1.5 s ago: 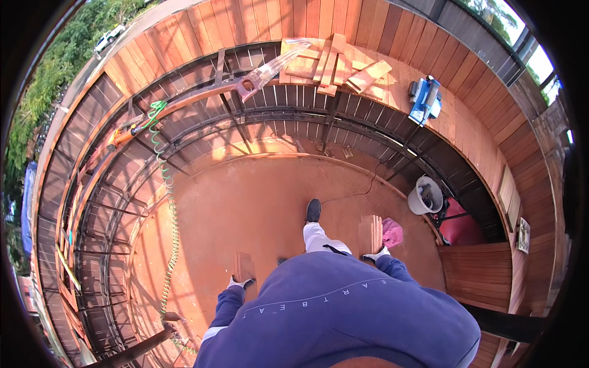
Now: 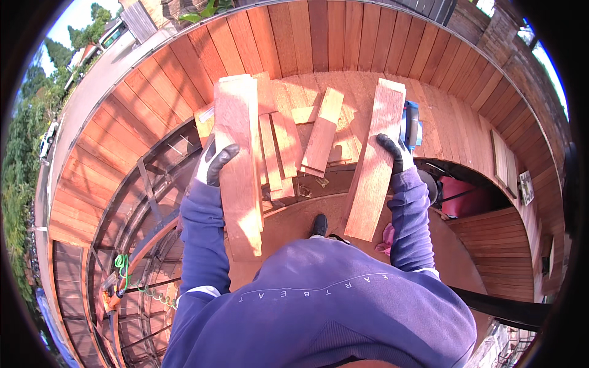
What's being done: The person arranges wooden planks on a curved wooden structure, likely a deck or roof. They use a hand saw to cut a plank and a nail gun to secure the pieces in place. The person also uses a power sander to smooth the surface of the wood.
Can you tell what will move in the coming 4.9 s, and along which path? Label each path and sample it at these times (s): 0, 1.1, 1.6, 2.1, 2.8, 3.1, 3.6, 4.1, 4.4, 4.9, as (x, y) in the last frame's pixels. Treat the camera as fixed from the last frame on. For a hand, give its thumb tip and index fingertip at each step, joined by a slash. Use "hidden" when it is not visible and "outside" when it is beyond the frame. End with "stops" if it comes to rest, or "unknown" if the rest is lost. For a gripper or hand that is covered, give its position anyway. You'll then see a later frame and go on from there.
stack of short wooden planks: (239, 161) (313, 119) (317, 120) (330, 115) (316, 120) (299, 112) (301, 108) stops
stack of short wooden planks: (376, 158) (352, 115) (351, 111) (358, 108) (344, 118) (344, 120) (339, 117) (352, 121) (354, 121) (374, 117)
left hand: (231, 153)/(234, 136) (319, 119)/(291, 116) (310, 106)/(303, 117) (342, 113)/(312, 112) (317, 120)/(290, 113) (307, 111)/(276, 98) (317, 120)/(304, 96) (340, 182)/(340, 147) (333, 189)/(339, 150) (337, 171)/(336, 139)
right hand: (382, 139)/(380, 131) (344, 120)/(360, 110) (343, 115)/(358, 104) (351, 115)/(365, 101) (338, 125)/(359, 106) (341, 126)/(362, 108) (336, 124)/(360, 106) (348, 124)/(368, 110) (353, 125)/(370, 111) (378, 118)/(387, 99)

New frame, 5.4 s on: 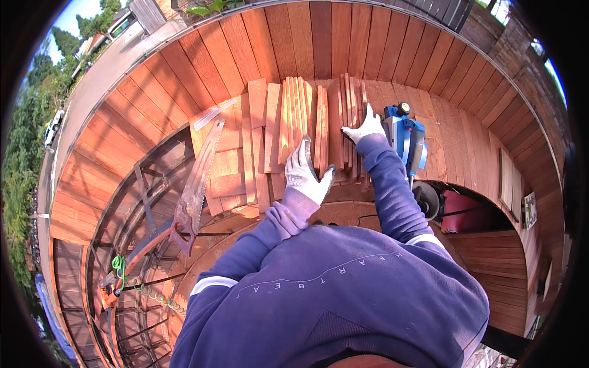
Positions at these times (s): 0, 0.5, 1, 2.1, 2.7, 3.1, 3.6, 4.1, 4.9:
stack of short wooden planks: (293, 122) (297, 123) (305, 119) (318, 121) (318, 121) (318, 121) (318, 121) hidden hidden
left hand: (328, 170)/(304, 140) (293, 161)/(271, 142) (311, 165)/(296, 136) (331, 239)/(344, 228) (325, 323)/(339, 315) outside outside/(372, 364) outside (462, 362)/(455, 362)
right hand: (342, 130)/(367, 105) (338, 186)/(364, 152) (329, 186)/(352, 145) (318, 322)/(316, 327) (289, 337)/(290, 337) (294, 363)/(291, 361) (308, 352)/(302, 352) (421, 367)/(424, 367) (460, 364)/(457, 362)

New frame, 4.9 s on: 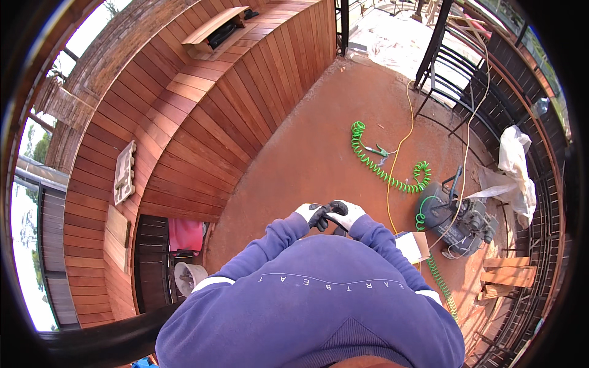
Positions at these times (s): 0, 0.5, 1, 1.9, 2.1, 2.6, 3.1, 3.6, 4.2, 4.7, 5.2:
left hand: (327, 204)/(328, 215) (309, 128)/(312, 141) (277, 70)/(280, 77) (217, 55)/(222, 55) (216, 53)/(221, 54) (211, 59)/(216, 58) (213, 57)/(219, 55) (214, 58)/(220, 58) (212, 71)/(206, 72) (202, 93)/(188, 99) (201, 86)/(188, 95)
right hand: (326, 214)/(331, 206) (311, 135)/(311, 136) (281, 73)/(282, 72) (236, 50)/(233, 41) (235, 48)/(233, 40) (231, 48)/(230, 41) (234, 49)/(232, 41) (233, 49)/(232, 41) (241, 47)/(239, 43) (257, 50)/(248, 43) (261, 53)/(248, 49)

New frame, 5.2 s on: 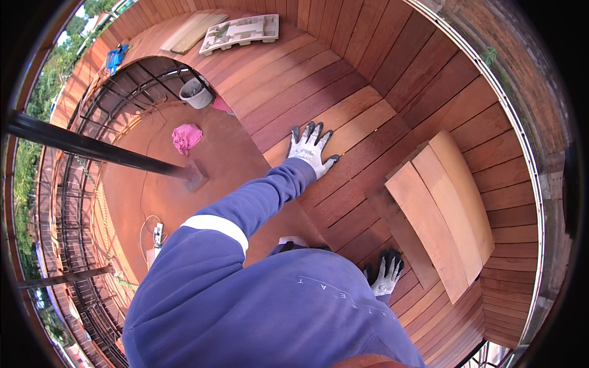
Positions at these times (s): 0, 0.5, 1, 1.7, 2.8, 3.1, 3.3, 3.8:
left hand: (335, 157)/(328, 130) (336, 155)/(331, 130) (344, 158)/(338, 134) (200, 221)/(201, 227) (227, 228)/(230, 231) (232, 232)/(233, 236) (210, 213)/(215, 214) (223, 228)/(230, 236)
right hand: (367, 267)/(383, 253) (337, 249)/(347, 221) (325, 212)/(339, 190) (269, 133)/(273, 108) (229, 94)/(232, 70) (227, 89)/(227, 68) (228, 86)/(226, 68) (230, 79)/(230, 57)

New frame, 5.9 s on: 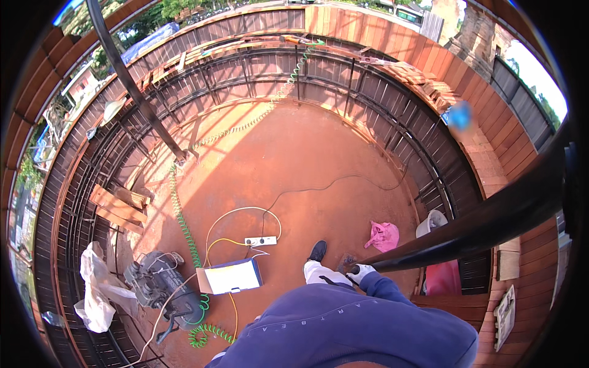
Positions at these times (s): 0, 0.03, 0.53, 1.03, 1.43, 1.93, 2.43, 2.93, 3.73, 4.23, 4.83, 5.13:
left hand: (267, 313)/(266, 315) (267, 309)/(265, 311) (274, 224)/(272, 227) (269, 201)/(269, 203) (252, 165)/(255, 171) (262, 162)/(261, 166) (274, 105)/(276, 110) (268, 118)/(266, 119) (346, 58)/(345, 58) (346, 60)/(341, 63) (350, 59)/(347, 60) (350, 59)/(347, 60)
right hand: (346, 274)/(352, 274) (344, 270)/(350, 270) (363, 252)/(365, 259) (359, 228)/(362, 236) (339, 134)/(342, 138) (352, 180)/(355, 186) (331, 110)/(335, 116) (331, 120)/(335, 128) (344, 133)/(346, 143) (372, 76)/(369, 81) (375, 75)/(369, 78) (378, 76)/(374, 78)

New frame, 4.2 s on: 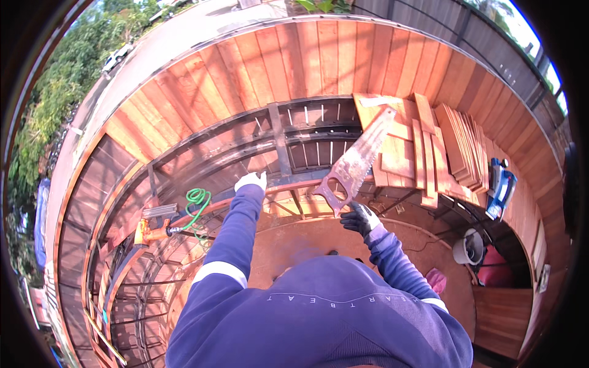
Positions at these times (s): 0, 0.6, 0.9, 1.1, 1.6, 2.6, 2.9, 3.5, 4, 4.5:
left hand: (261, 173)/(254, 180) (271, 173)/(264, 173) (272, 173)/(264, 172) (273, 170)/(267, 171) (273, 171)/(266, 172) (273, 171)/(266, 172) (274, 171)/(268, 172) (274, 172)/(268, 173) (273, 170)/(269, 172) (271, 172)/(264, 172)
right hand: (353, 200)/(346, 203) (352, 188)/(339, 192) (356, 181)/(345, 185) (356, 181)/(347, 183) (354, 190)/(344, 192) (359, 197)/(357, 190) (362, 195)/(359, 184) (357, 192)/(354, 182) (361, 191)/(359, 183) (363, 194)/(356, 196)

